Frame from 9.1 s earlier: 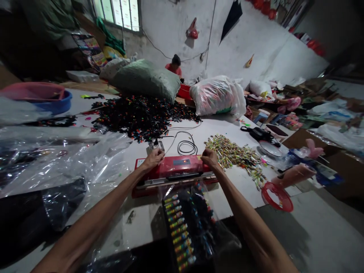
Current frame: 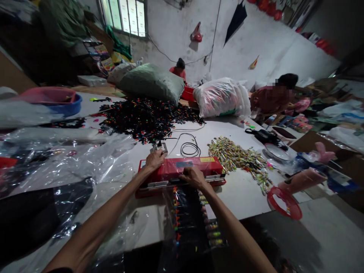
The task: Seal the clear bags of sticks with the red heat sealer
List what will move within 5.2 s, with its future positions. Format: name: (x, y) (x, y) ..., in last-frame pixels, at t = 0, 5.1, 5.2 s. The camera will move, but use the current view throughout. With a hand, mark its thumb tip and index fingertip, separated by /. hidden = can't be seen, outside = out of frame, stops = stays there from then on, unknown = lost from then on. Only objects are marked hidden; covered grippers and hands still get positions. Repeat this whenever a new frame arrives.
clear bag of black sticks: hidden (211, 246) (196, 246)
left hand: (166, 153)/(165, 156) (200, 215)/(198, 220) (187, 209)/(188, 209)

